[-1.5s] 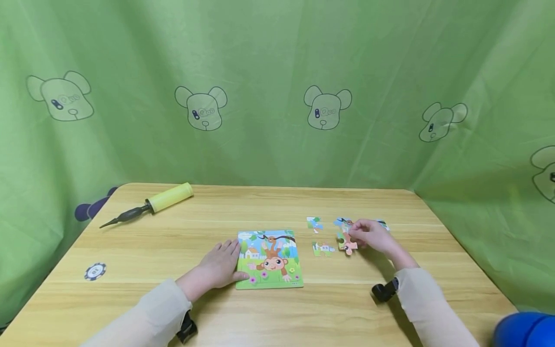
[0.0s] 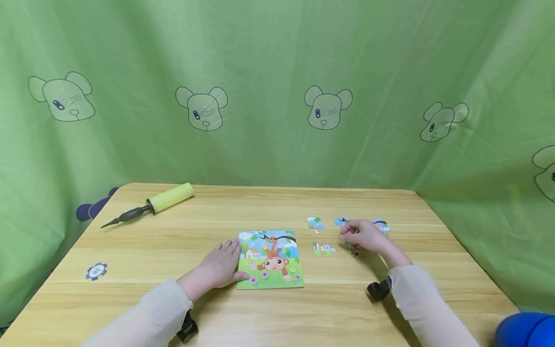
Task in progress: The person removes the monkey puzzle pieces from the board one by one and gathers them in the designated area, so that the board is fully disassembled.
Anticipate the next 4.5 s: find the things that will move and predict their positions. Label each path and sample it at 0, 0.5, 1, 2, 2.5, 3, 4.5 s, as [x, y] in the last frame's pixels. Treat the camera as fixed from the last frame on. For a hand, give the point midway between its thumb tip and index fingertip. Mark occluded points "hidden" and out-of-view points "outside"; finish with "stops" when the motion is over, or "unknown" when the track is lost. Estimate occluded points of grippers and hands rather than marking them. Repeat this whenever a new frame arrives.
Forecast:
puzzle piece with green tree and sky: [289, 254] [289, 254] [289, 254] [288, 253] [287, 252] [286, 251] [384, 244]
right hand: [353, 235] [318, 244] [296, 255] [292, 256] [293, 256] [292, 256] [398, 234]

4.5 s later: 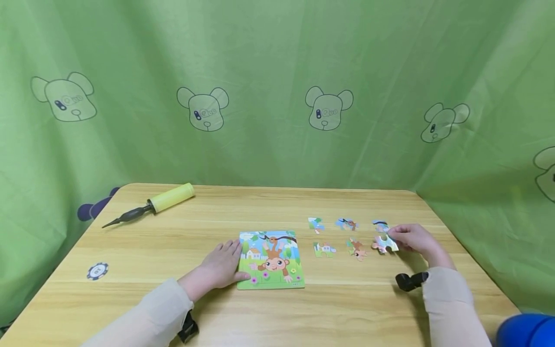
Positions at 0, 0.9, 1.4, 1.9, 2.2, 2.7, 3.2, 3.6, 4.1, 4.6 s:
puzzle piece with green tree and sky: [385, 245] [395, 250] stops
right hand: [399, 235] [410, 241] [396, 228] [356, 221] [327, 231] [289, 254] [270, 264] [267, 269] [266, 269] [269, 260]

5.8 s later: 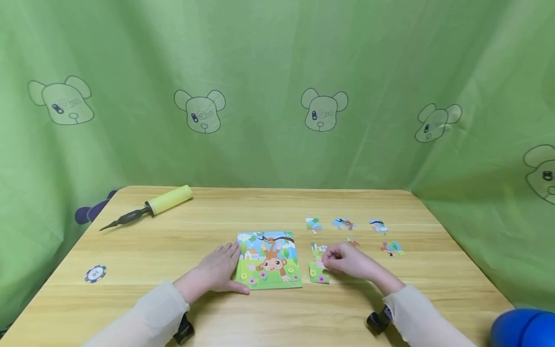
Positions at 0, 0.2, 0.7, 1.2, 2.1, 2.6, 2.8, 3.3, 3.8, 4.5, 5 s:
corner puzzle piece with yellow and pink flowers: [318, 273] [327, 280] [330, 284] stops
puzzle piece with grass and pink flower: [269, 277] [269, 277] [269, 277] [269, 277] [269, 277] [269, 277] [269, 277] [269, 275] [269, 270] [290, 267] [333, 267]
right hand: [337, 263] [346, 269] [346, 275] [340, 269] [294, 266] [287, 267] [287, 268] [286, 267] [287, 264] [309, 256] [350, 255]

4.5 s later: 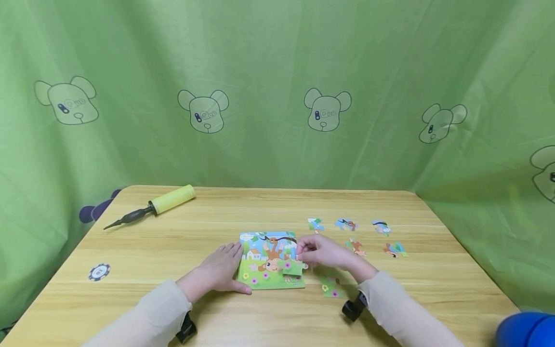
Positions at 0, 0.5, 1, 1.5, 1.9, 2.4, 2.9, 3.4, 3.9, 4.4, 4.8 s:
puzzle piece with grass and pink flower: [292, 267] [336, 268] [367, 280] [371, 286] stops
right hand: [311, 256] [353, 256] [383, 266] [384, 270] [383, 271] [363, 257] [329, 255] [306, 261] stops

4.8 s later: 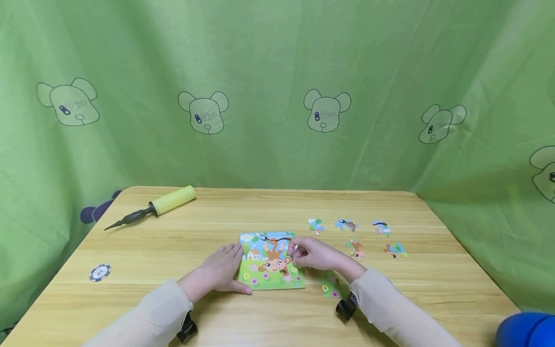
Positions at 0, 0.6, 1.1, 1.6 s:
corner puzzle piece with monkey's ear and paw: [291, 270] [306, 265] [350, 259] [387, 267]
right hand: [305, 259] [321, 254] [363, 245] [401, 253]

